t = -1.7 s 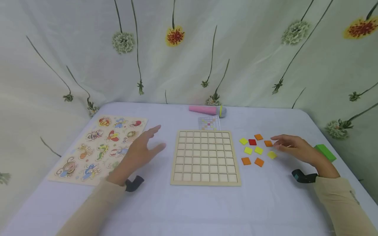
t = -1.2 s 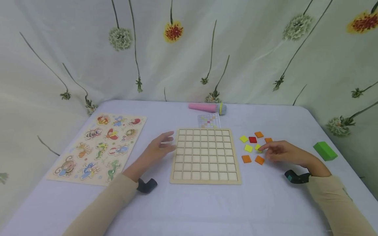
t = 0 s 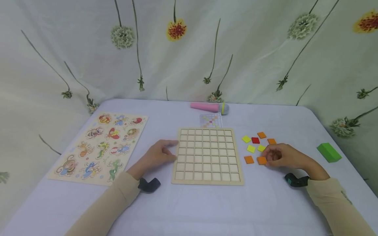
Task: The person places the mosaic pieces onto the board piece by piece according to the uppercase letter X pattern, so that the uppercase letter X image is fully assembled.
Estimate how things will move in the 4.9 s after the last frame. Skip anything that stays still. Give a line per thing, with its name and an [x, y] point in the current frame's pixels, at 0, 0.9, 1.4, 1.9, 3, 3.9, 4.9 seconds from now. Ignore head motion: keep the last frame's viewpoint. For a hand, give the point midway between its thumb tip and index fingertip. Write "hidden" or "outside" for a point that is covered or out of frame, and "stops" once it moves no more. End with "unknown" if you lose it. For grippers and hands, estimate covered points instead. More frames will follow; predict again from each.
orange square tile: [262, 161] [244, 144] [229, 139] [215, 138] [194, 137] [191, 137] [191, 137]
right hand: [256, 161] [238, 145] [223, 140] [209, 138] [188, 137] [188, 138] [229, 142]

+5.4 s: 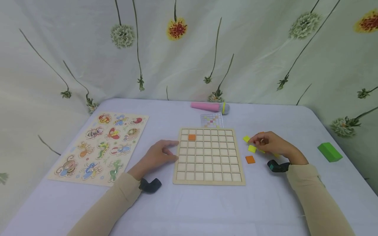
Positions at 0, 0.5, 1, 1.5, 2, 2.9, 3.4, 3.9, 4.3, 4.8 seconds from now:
yellow square tile: [252, 149] [252, 149] [251, 149] [245, 143] [234, 139] [224, 137] stops
right hand: [245, 145] [246, 148] [245, 149] [239, 144] [228, 139] [217, 137] [216, 138] [221, 139] [232, 146] [245, 156]

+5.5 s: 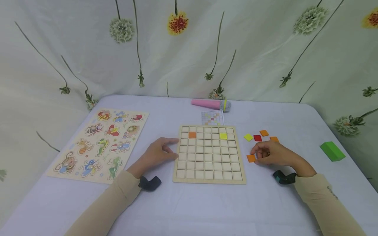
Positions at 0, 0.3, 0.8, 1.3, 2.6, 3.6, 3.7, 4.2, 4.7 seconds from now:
orange square tile: [251, 158] [251, 157] [248, 150] [238, 144] [208, 141] [200, 141] stops
right hand: [246, 159] [246, 158] [243, 151] [232, 145] [202, 141] [194, 141] [194, 142] [198, 141] [219, 134]

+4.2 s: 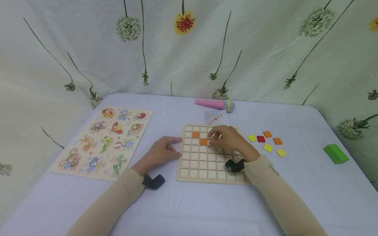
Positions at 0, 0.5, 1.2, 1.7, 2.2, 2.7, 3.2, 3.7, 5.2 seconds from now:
yellow square tile: [252, 138] [252, 138] [252, 138] [252, 138] [253, 137] [245, 133] [233, 135] [225, 139] [220, 142]
right hand: [202, 141] [223, 134] [245, 132] [245, 137] [246, 138] [239, 135] [227, 136] [218, 140] [219, 138]

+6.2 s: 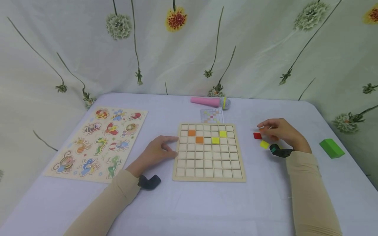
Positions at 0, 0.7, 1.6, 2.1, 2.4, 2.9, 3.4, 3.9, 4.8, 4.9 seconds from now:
red square tile: [258, 136] [257, 135] [257, 134] [248, 131] [241, 131] [228, 131] [216, 137] [211, 143] [208, 147] [208, 147]
right hand: [251, 130] [252, 135] [251, 135] [242, 132] [236, 132] [223, 132] [211, 138] [206, 144] [203, 148] [203, 148]

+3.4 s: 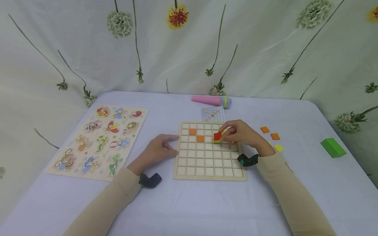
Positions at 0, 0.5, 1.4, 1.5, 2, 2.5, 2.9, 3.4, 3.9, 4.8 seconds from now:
red square tile: [217, 136] [212, 142] [209, 145] stops
yellow square tile: [279, 148] [279, 148] [279, 148] [279, 148] [279, 148] [279, 148] [279, 148] [279, 148] [279, 147] [271, 140]
right hand: [212, 137] [207, 142] [204, 146] [204, 146] [211, 142] [233, 138] [261, 138] [274, 146] [273, 147] [265, 141]

